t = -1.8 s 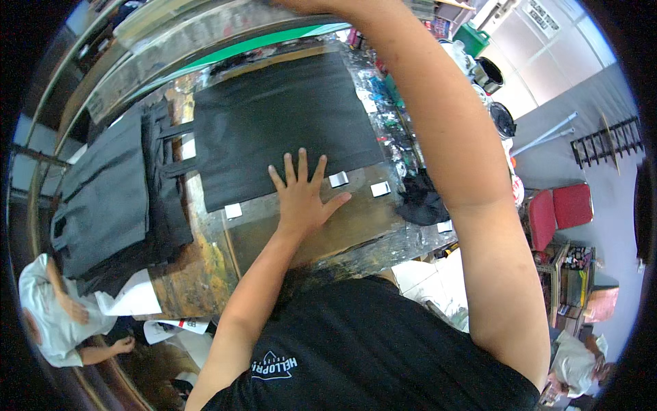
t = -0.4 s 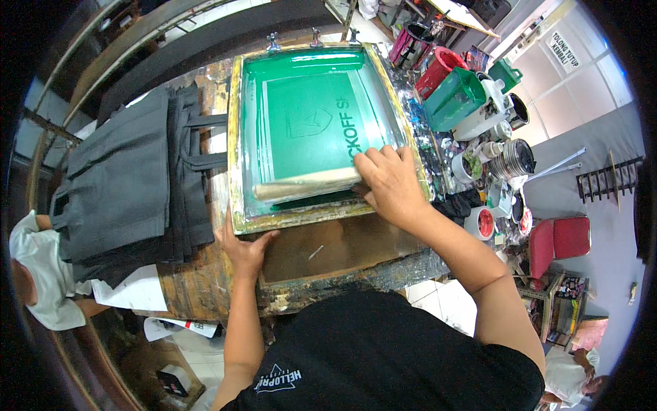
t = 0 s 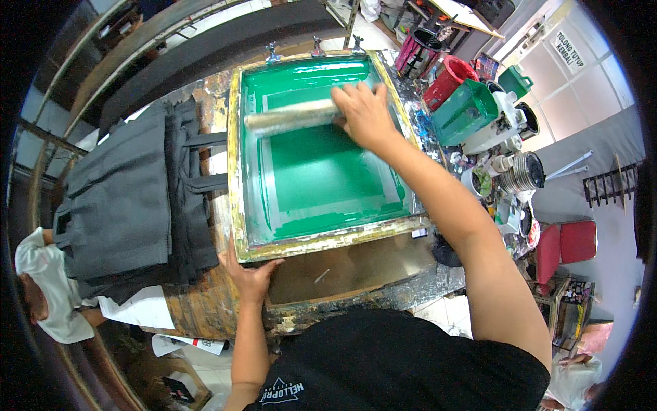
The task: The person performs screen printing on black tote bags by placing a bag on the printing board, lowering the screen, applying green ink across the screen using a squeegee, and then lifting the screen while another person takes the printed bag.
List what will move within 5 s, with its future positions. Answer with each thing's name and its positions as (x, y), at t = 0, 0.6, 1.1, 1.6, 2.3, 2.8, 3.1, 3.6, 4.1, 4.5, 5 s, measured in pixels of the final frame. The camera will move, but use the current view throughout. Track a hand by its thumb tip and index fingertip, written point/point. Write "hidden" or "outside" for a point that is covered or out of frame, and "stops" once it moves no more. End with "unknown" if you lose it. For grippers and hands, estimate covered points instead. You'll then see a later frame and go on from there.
screen printing frame with green mesh: (323, 152) (323, 156) (333, 156) (333, 156) (333, 156) (331, 155) (335, 142) (319, 63) (322, 45) (309, 47) (300, 56)
wooden squeegee: (308, 115) (300, 63) (306, 68) (307, 83) (332, 215) (339, 228) (344, 192) (303, 11) outside outside outside
black tote bag: hidden hidden hidden hidden hidden hidden (344, 236) (327, 154) (297, 175) (143, 235) (98, 306)
left hand: (284, 261)/(231, 232) (277, 262)/(230, 229) (287, 80)/(268, 58) (297, 88)/(269, 87) (323, 226)/(291, 225) (274, 257)/(237, 235) (236, 229)/(204, 210) (285, 224)/(247, 206) (187, 181)/(158, 155) (71, 274)/(60, 257) (189, 258)/(184, 249)
right hand: (342, 118)/(339, 98) (330, 68)/(322, 47) (331, 72)/(321, 57) (331, 89)/(325, 68) (366, 206)/(360, 199) (357, 240)/(352, 220) (363, 203)/(366, 158) outside/(383, 6) outside outside outside

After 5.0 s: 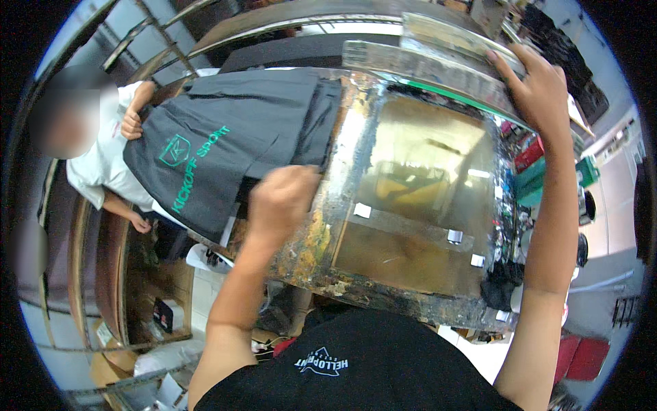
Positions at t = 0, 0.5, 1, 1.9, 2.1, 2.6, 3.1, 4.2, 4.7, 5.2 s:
screen printing frame with green mesh: (447, 87) (453, 83) (455, 79) (472, 91) (470, 88) (477, 94) (472, 92) (460, 89) (465, 91) (465, 94)
wooden squeegee: (467, 46) (470, 40) (470, 38) (483, 54) (481, 53) (493, 61) (483, 59) (468, 51) (474, 56) (475, 59)
black tote bag: (262, 108) (239, 125) (287, 126) (421, 167) (427, 163) (423, 160) (441, 155) (426, 166) (438, 166) (432, 166)
left hand: (309, 181)/(309, 172) (310, 134)/(295, 130) (360, 149)/(355, 151) (420, 119)/(391, 110) (421, 121)/(407, 123) (412, 113)/(395, 111) (438, 196)/(435, 170) (333, 147)/(338, 133) (362, 119)/(364, 112) (327, 145)/(319, 112)
right hand: (493, 61)/(509, 48) (502, 57)/(519, 48) (495, 52)/(514, 48) (491, 43)/(514, 68) (477, 35)/(513, 67) (494, 49)/(516, 79) (490, 49)/(506, 58) (483, 47)/(512, 74) (485, 50)/(512, 80) (486, 53)/(510, 79)

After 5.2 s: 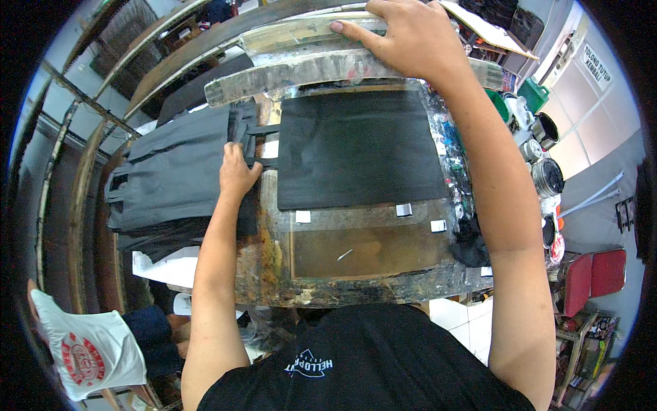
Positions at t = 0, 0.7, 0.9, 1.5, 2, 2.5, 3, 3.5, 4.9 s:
screen printing frame with green mesh: (349, 70) (351, 76) (361, 78) (360, 76) (342, 123) (354, 148) (358, 151) (357, 151) (364, 147)
wooden squeegee: (331, 33) (313, 41) (322, 41) (336, 36) (343, 77) (363, 160) (349, 133) (343, 80) (360, 184)
black tote bag: (357, 150) (362, 153) (362, 155) (364, 154) (356, 182) stops
left hand: (256, 167)/(238, 139) (373, 203)/(372, 182) (371, 205)/(370, 185) (373, 197)/(359, 172) (249, 141)/(246, 123) (312, 230)/(274, 202) (314, 239)/(272, 209) (310, 243)/(277, 212) (351, 194)/(326, 186)
right hand: (333, 22)/(384, 32) (330, 22)/(376, 30) (334, 27)/(376, 31) (332, 24)/(373, 21) (352, 82)/(381, 54) (392, 176)/(392, 144) (373, 140)/(372, 121) (363, 86)/(358, 65) (387, 191)/(381, 174)

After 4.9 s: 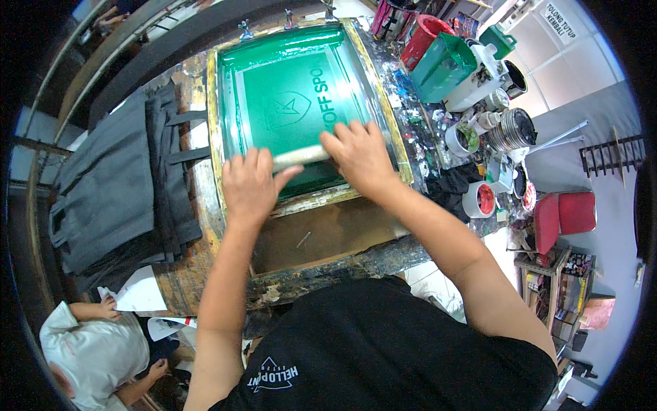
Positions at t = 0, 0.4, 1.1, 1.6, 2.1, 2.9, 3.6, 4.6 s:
screen printing frame with green mesh: (303, 115) (303, 115) (292, 78) (282, 17) (275, 24) (261, 16) (264, 17) (269, 22)
wooden squeegee: (305, 155) (311, 179) (282, 87) outside outside outside outside outside
black tote bag: (300, 176) (300, 176) (300, 176) (307, 115) (217, 153) (88, 281) stops
black tote bag: (108, 185) (108, 185) (108, 185) (108, 185) (108, 185) (108, 185) (99, 193) (123, 192)
left hand: (297, 169)/(265, 167) (288, 217)/(245, 187) (185, 168)/(151, 156) (268, 189)/(230, 176) (116, 201)/(92, 179) (184, 227)/(173, 221) (132, 200)/(129, 197) (240, 180)/(241, 159)
right hand: (338, 157)/(329, 140) (343, 178)/(329, 163) (299, 99)/(318, 53) outside outside outside outside outside

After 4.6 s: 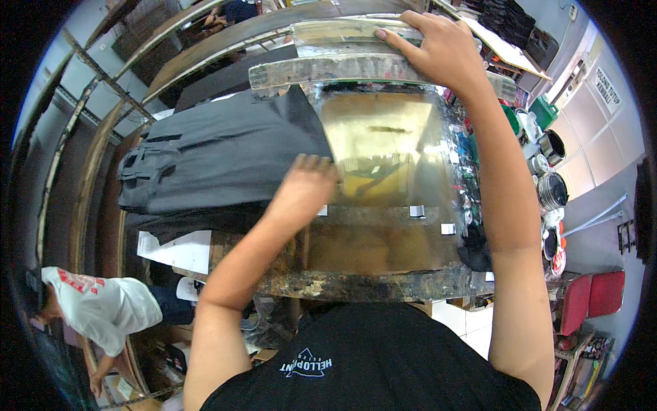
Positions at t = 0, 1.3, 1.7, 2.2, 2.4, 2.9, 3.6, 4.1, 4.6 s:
screen printing frame with green mesh: (375, 74) (375, 73) (372, 81) (379, 81) (380, 78) (375, 77) (384, 77) (382, 75) (375, 130)
wooden squeegee: (370, 36) (369, 36) (368, 39) (368, 45) (360, 43) (357, 44) (367, 48) (352, 43) (380, 114)
black tote bag: (231, 154) (363, 156) (355, 159) (373, 147) (377, 144) (372, 141) (383, 149) (385, 153) (385, 188)
left hand: (326, 183)/(330, 168) (344, 125)/(321, 123) (348, 120)/(340, 129) (366, 142)/(352, 125) (385, 190)/(381, 162) (273, 173)/(245, 146) (407, 235)/(400, 192) (422, 244)/(412, 199) (306, 163)/(289, 142)
right hand: (383, 38)/(404, 19) (375, 28)/(414, 42) (380, 35)/(418, 50) (382, 38)/(413, 46) (380, 33)/(404, 30) (376, 31)/(412, 46) (384, 34)/(408, 39) (376, 28)/(389, 23) (400, 126)/(407, 95)

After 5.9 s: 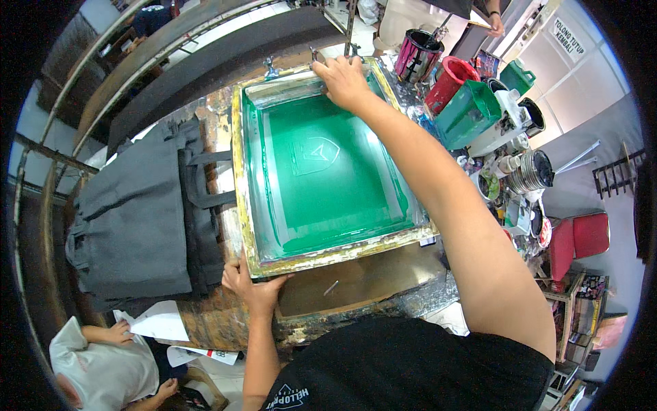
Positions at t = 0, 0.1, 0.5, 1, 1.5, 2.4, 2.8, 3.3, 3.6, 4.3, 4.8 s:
screen printing frame with green mesh: (328, 166) (327, 169) (333, 167) (333, 167) (333, 167) (329, 168) (326, 151) (331, 93) (329, 100) (304, 95) (283, 94)
wooden squeegee: (300, 86) (299, 83) (300, 84) (307, 92) (321, 183) (340, 234) (327, 159) (304, 35) (307, 36) (290, 36) (293, 31)
black tote bag: (349, 267) (349, 267) (349, 267) (349, 267) (349, 267) (349, 267) (349, 267) (332, 172) (340, 175) (128, 233) (97, 299)
left hand: (290, 276)/(244, 251) (290, 276)/(242, 250) (266, 127)/(238, 100) (296, 97)/(268, 99) (317, 192)/(286, 191) (283, 267)/(248, 250) (222, 227)/(183, 204) (298, 242)/(260, 224) (283, 218)/(248, 204) (80, 287)/(67, 276) (190, 274)/(181, 268)
right hand: (329, 80)/(315, 69) (327, 80)/(314, 61) (329, 78)/(315, 63) (329, 88)/(318, 79) (358, 181)/(347, 167) (345, 253)/(361, 221) (326, 177)/(372, 131) (286, 17)/(361, 14) (284, 35)/(349, 4) (302, 28)/(362, 12) (314, 33)/(361, 9)

